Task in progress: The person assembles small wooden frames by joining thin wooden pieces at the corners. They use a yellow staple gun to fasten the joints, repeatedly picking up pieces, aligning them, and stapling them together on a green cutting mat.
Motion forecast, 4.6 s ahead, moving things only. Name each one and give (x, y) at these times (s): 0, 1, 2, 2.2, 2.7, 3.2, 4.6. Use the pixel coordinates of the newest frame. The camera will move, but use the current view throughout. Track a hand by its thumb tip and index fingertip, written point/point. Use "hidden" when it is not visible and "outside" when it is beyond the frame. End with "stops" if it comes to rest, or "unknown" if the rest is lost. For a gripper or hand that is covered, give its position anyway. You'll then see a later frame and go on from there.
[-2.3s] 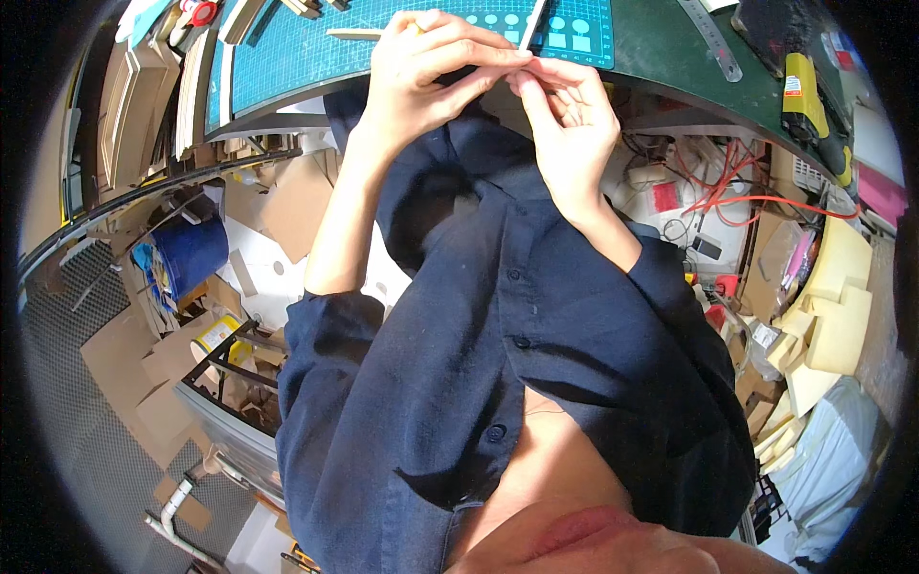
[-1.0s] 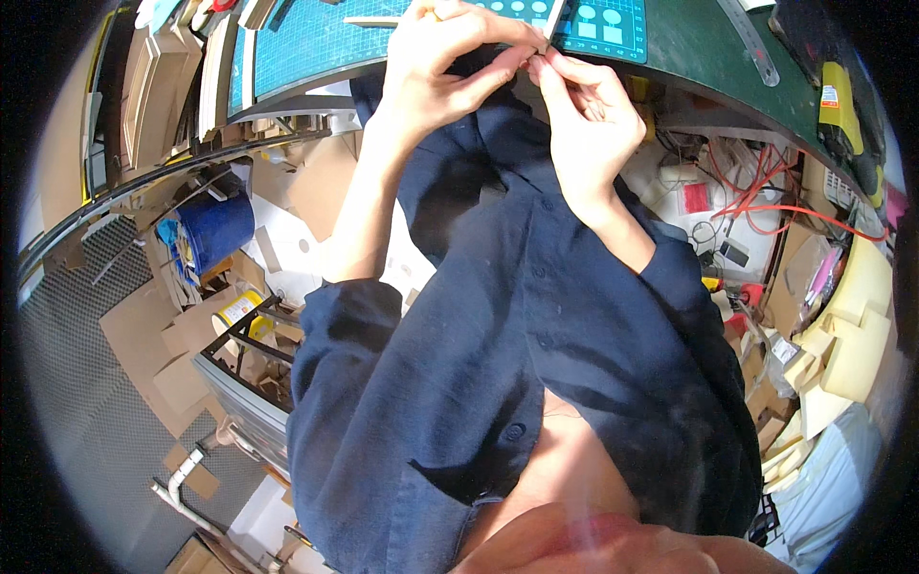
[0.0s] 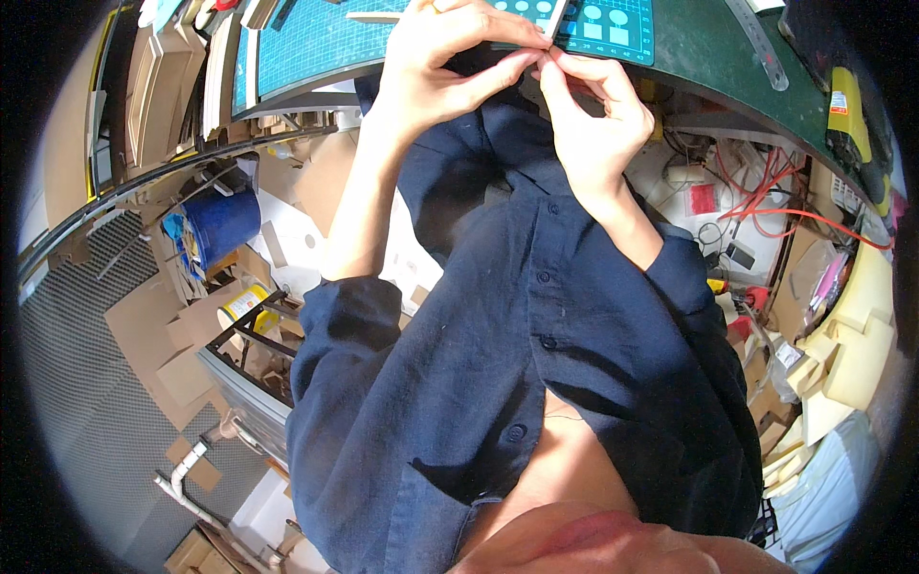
thin wooden strip: (557, 16) (553, 19) (542, 21) (538, 24) stops
left hand: (527, 51)/(537, 37) (523, 57)/(530, 46) (513, 59)/(524, 47) (501, 61)/(511, 49) (506, 54)/(518, 43) (495, 51)/(514, 39) (499, 56)/(506, 42)
right hand: (536, 62)/(552, 57) (534, 63)/(549, 57) (526, 72)/(536, 54) (519, 82)/(529, 66) (517, 67)/(533, 54) (516, 69)/(530, 58) (512, 71)/(530, 63)

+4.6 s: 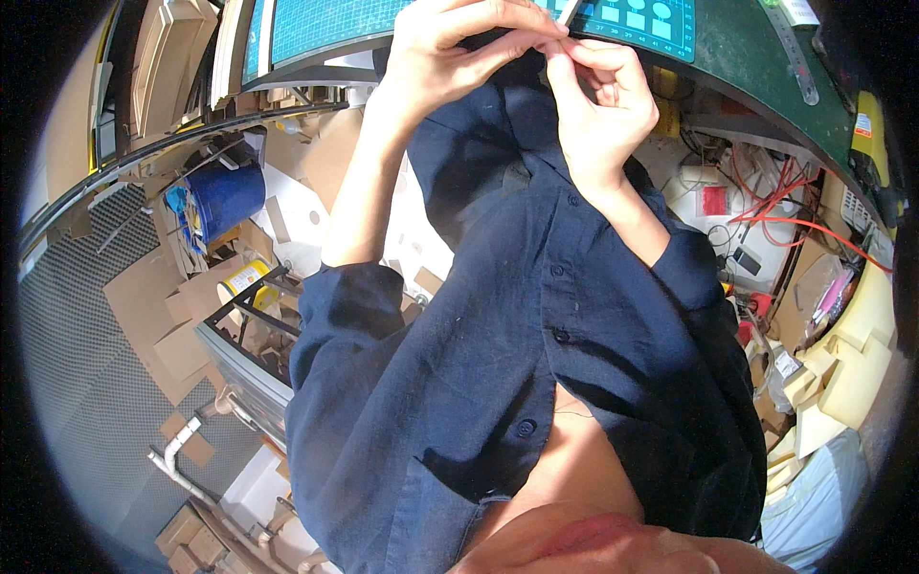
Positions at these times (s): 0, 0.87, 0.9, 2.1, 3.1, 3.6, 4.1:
thin wooden strip: (467, 6) hidden hidden (457, 2) (463, 16) stops
thin wooden strip: (570, 10) (568, 13) (568, 13) (562, 13) (586, 7) (596, 11) (595, 8)
left hand: (533, 36)/(543, 22) (525, 38)/(548, 24) (525, 39)/(550, 25) (521, 33)/(534, 20) (543, 77)/(544, 58) (551, 92)/(546, 72) (548, 88)/(545, 67)
right hand: (545, 53)/(564, 46) (544, 49)/(564, 38) (544, 49)/(563, 39) (543, 53)/(561, 44) (809, 164)/(807, 169) stops

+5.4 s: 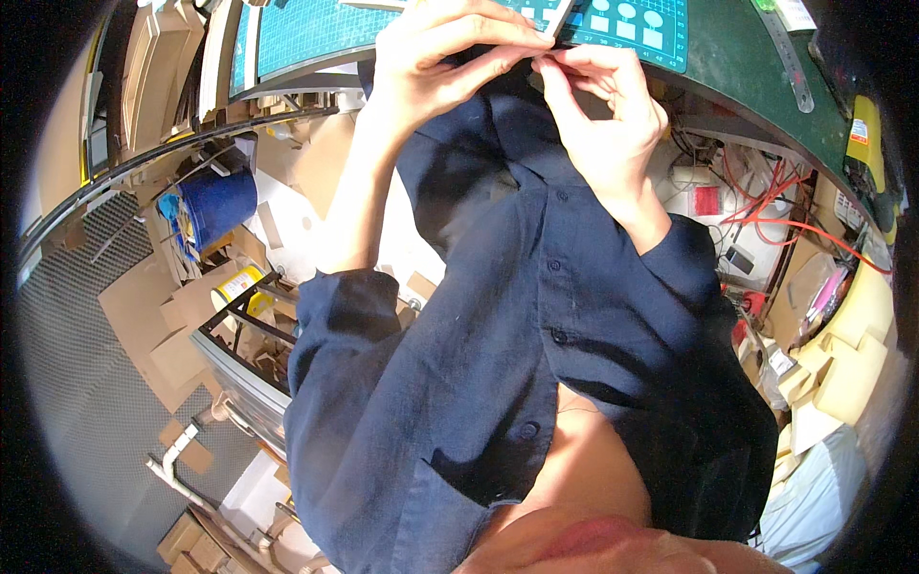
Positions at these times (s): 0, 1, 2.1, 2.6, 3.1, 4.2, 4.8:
yellow staple gun: (866, 139) (866, 139) (865, 147) (875, 181) (884, 234) (661, 132) (659, 128)
thin wooden strip: (561, 14) (560, 16) (561, 16) (556, 20) (556, 20) (545, 24) (546, 27)
left hand: (520, 47)/(532, 34) (503, 43)/(531, 31) (522, 47)/(541, 34) (521, 45)/(531, 33) (520, 46)/(532, 35) (491, 49)/(513, 34) (496, 51)/(514, 34)

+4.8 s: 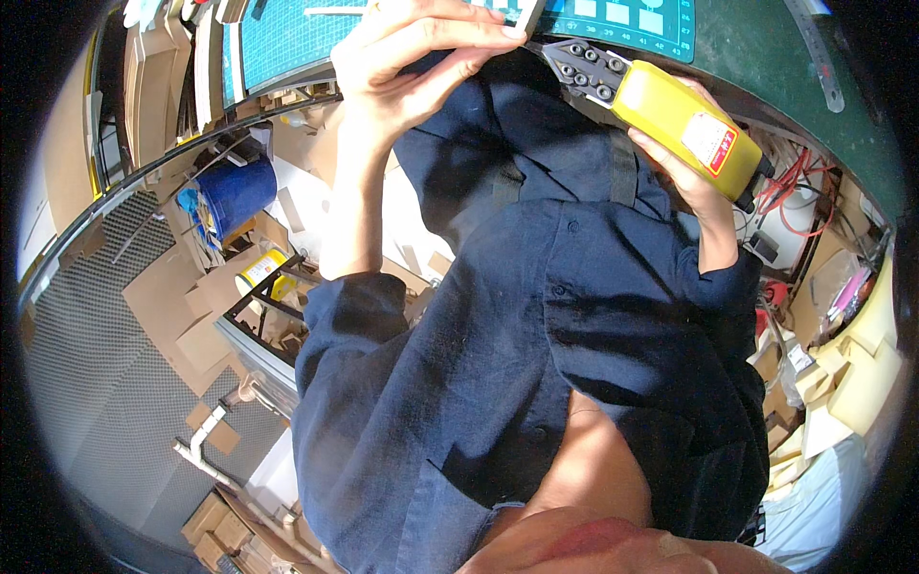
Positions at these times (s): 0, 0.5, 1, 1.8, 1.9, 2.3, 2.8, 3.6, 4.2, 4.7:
thin wooden strip: (412, 17) (413, 17) (411, 17) (417, 17) (428, 16) (438, 17) (431, 15) (428, 19) hidden hidden
left hand: (479, 43)/(492, 24) (482, 41)/(492, 25) (478, 50)/(498, 30) (470, 45)/(491, 17) (469, 43)/outside (505, 46)/outside (508, 39)/(505, 16) (495, 42)/(490, 19) (482, 35)/(493, 10) (474, 37)/(489, 16)

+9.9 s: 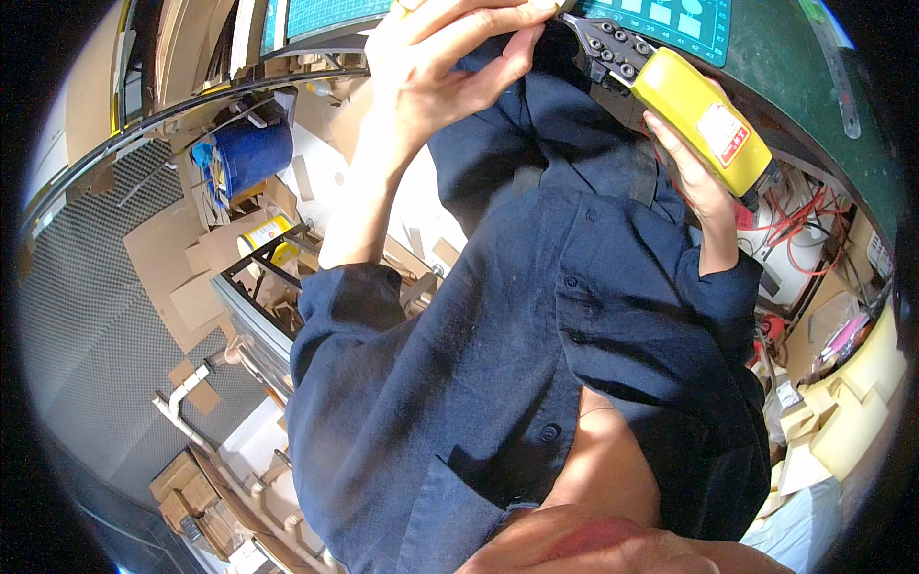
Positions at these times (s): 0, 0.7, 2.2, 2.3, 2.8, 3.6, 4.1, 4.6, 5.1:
thin wooden strip: (280, 23) (280, 23) (280, 23) (280, 23) (280, 23) outside outside outside outside
left hand: (516, 23)/(543, 1) (513, 23)/(537, 0) outside outside outside (316, 1)/(293, 8) (301, 11)/outside (610, 12)/outside (555, 21)/outside

